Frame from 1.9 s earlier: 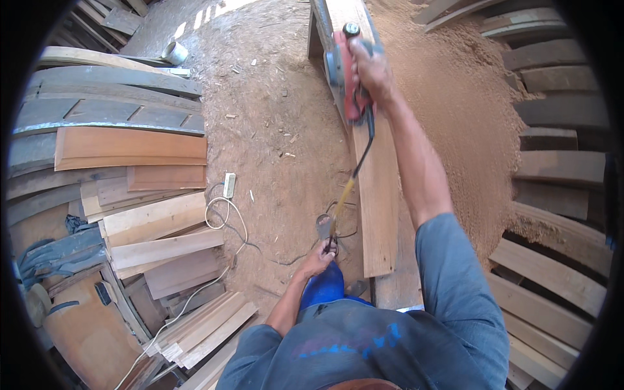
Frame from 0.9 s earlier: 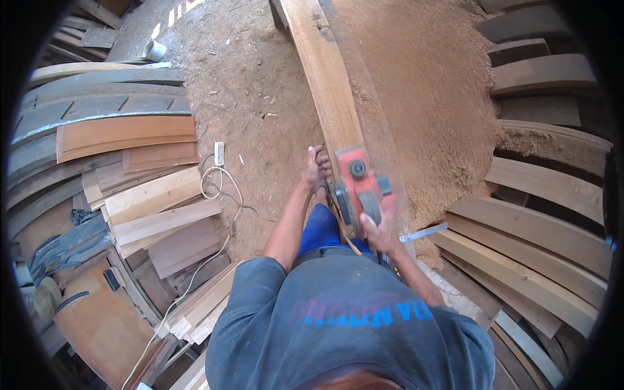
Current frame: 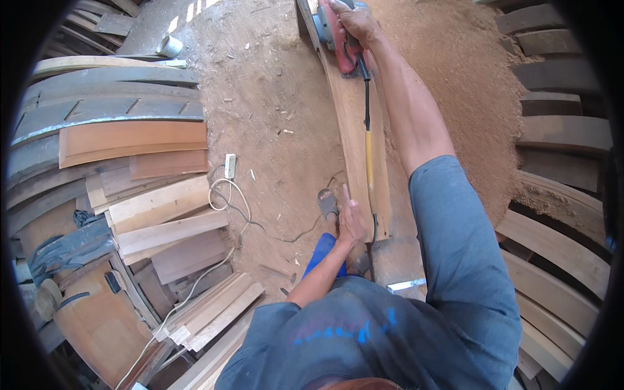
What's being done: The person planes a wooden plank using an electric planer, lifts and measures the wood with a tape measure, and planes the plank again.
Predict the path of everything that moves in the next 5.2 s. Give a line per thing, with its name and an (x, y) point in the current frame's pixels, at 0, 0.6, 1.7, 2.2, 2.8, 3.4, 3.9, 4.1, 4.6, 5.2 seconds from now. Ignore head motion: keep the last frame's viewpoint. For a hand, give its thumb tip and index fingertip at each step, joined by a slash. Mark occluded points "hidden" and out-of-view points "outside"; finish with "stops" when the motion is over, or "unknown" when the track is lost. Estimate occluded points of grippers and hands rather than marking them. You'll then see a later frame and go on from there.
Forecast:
red electric planer: (339, 31) (386, 236) (382, 144) (388, 216) (347, 25) (375, 182) (373, 200) (376, 133) (428, 242) (403, 242)
long thick wooden plank: (357, 107) (356, 130) (354, 116) (355, 121) (352, 97) (351, 99) (354, 104) (353, 80) (340, 112) (344, 142)
left hand: (353, 201)/(344, 186) (333, 193)/(350, 174) (346, 189)/(340, 176) (338, 189)/(347, 176) (347, 203)/(346, 199) (336, 187)/(345, 173) (328, 188)/(345, 178) (334, 188)/(349, 185) (339, 207)/(339, 195) (323, 243)/(350, 226)
right hand: outside/(332, 10) (382, 254)/(390, 226) (382, 139)/(378, 146) (381, 235)/(392, 205) outside/(346, 25) (371, 197)/(374, 184) (366, 209)/(374, 189) (372, 124)/(374, 127) (431, 238)/(425, 227) (405, 240)/(399, 239)

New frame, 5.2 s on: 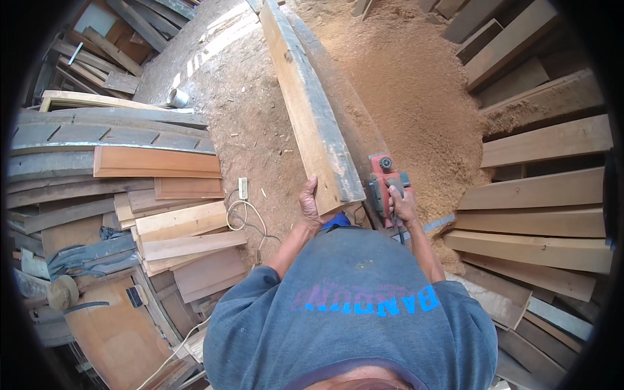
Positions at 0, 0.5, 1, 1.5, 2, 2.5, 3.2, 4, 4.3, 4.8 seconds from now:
long thick wooden plank: (304, 97) (307, 95) (292, 78) (287, 75) (288, 75) (283, 74) (283, 74) (285, 73) (280, 67) (247, 34)
yellow and black tape measure: hidden hidden (447, 232) (385, 141) (308, 88) (285, 96) (338, 91) (340, 102) (385, 124) hidden
left hand: (311, 177)/(332, 167) (319, 167)/(334, 160) (271, 136)/(295, 126) (279, 146)/(304, 143) (283, 134)/(276, 130) (274, 130)/(272, 131) (276, 134)/(274, 139) (277, 138)/(288, 137) (277, 141)/(304, 136) (197, 105)/(227, 61)
right hand: (391, 188)/(389, 193) (415, 254)/(426, 252) (440, 234)/(448, 229) (398, 140)/(392, 136) (328, 119)/(327, 90) (304, 134)/(295, 104) (357, 122)/(345, 105) (354, 129)/(348, 115) (390, 142)/(391, 125) (434, 236)/(441, 230)

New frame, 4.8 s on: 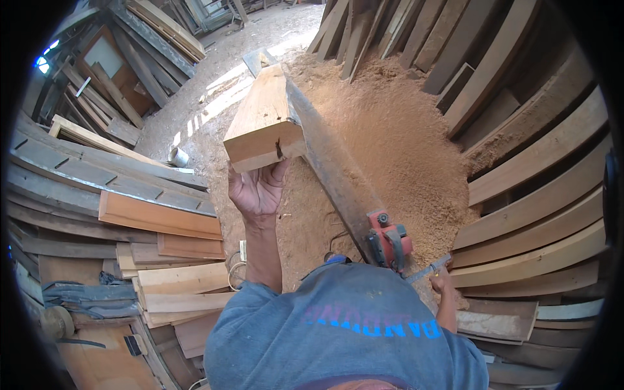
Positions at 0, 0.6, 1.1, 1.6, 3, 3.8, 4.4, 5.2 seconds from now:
long thick wooden plank: (267, 105) (277, 101) (273, 99) (271, 108) (279, 154) (281, 152) (283, 157) (290, 166)
yellow and black tape measure: hidden hidden hidden hidden (359, 226) (354, 242) (402, 236) (319, 213)
left hand: (226, 167)/(250, 129) (242, 156)/(264, 124) (233, 150)/(255, 118) (232, 167)/(253, 135) (294, 236)/(321, 234) (292, 230)/(319, 227) (288, 231)/(317, 222) (305, 245)/(315, 229)
right hand: (433, 277)/(439, 271) (424, 299)/(430, 294) (420, 270)/(424, 266) (381, 227)/(380, 230) (358, 233)/(354, 215) (350, 250)/(349, 220) (402, 243)/(390, 233) (319, 222)/(315, 208)

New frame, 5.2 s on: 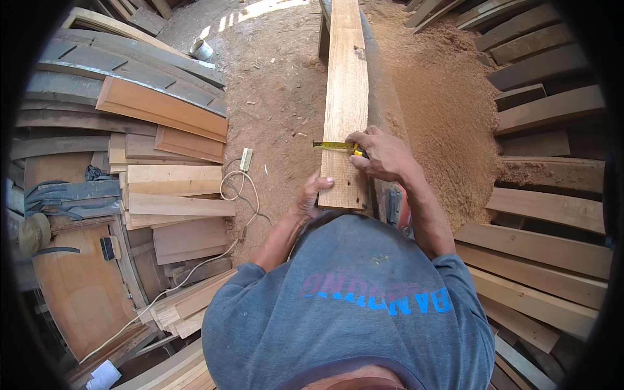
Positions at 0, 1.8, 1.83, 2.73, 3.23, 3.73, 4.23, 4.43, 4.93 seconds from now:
red electric planer: (397, 209) (397, 209) (397, 209) (408, 203) (405, 200) (405, 202) (404, 203) (408, 214) (409, 218)
long thick wooden plank: (347, 88) (369, 30) (369, 27) (408, 22) (386, 21) (337, 16) (362, 73) (350, 80) (353, 88)
yellow and black tape measure: (359, 150) hidden hidden hidden hidden hidden hidden (419, 272) (419, 272)
left hand: (333, 180)/(345, 165) (330, 66)/(372, 50) (331, 63)/(374, 47) (394, 39)/(436, 36) (364, 45)/(409, 41) (306, 51)/(340, 29) (342, 138)/(379, 135) (343, 165)/(343, 156) (332, 178)/(308, 159)
right hand: (357, 161)/(356, 143) (415, 256)/(422, 254) (415, 257)/(421, 255) (409, 210)/(416, 200) (405, 211)/(410, 204) (401, 211)/(404, 205) (403, 214)/(406, 209) (406, 225)/(410, 218) (409, 230)/(412, 227)

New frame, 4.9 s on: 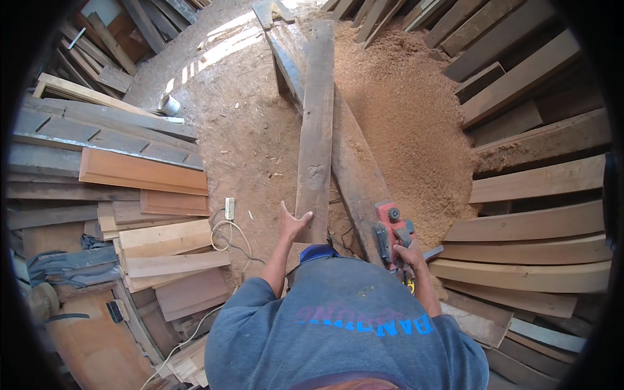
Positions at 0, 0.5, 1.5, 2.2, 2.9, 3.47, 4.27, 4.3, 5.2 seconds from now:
red electric planer: (395, 236) (393, 231) (414, 257) (383, 250) stops
long thick wooden plank: (317, 122) (318, 122) (328, 114) (340, 118) (340, 115) (334, 113) (334, 127) (335, 127) (343, 126)
left hand: (312, 214)/(286, 201) (329, 221)/(325, 222) (329, 198)/(320, 198) (364, 216)/(358, 212) (362, 217)/(356, 211) (355, 222)/(348, 208) (349, 227)/(340, 207) (349, 227)/(340, 207) (354, 220)/(341, 206)
right hand: (396, 248)/(399, 244) (396, 250)/(398, 246) (413, 262)/(421, 249) (377, 206)/(387, 196) (363, 207)/(383, 181) (348, 217)/(376, 186) (331, 209)/(351, 194) (330, 210)/(351, 195) (356, 204)/(362, 198)

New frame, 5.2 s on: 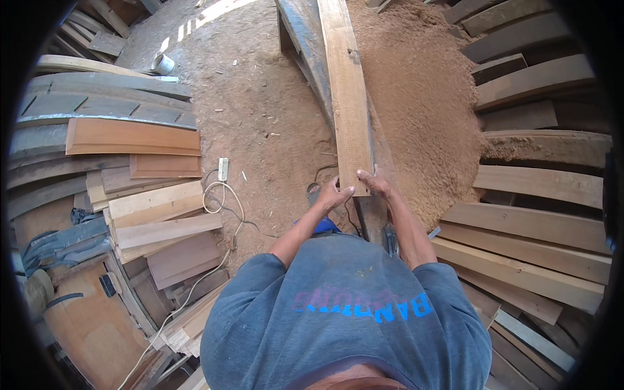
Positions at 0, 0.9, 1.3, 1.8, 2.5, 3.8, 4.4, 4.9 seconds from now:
red electric planer: (390, 240) (390, 240) (390, 240) (390, 240) (390, 240) (404, 227) (400, 228) (400, 235)
long thick wooden plank: (347, 88) (330, 87) (324, 88) (332, 73) (326, 72) outside (331, 34) (329, 62)
left hand: (353, 189)/(340, 173) (311, 169)/(305, 170) (325, 177)/(318, 177) (343, 171)/(351, 170) (335, 181)/(346, 168) (343, 72)/(360, 33) unknown
right hand: (357, 173)/(363, 165) (327, 193)/(339, 192) (343, 193)/(352, 190) (372, 172)/(364, 173) (363, 172)/(362, 158) (395, 237)/(401, 227) (397, 248)/(403, 237) (399, 250)/(405, 235)

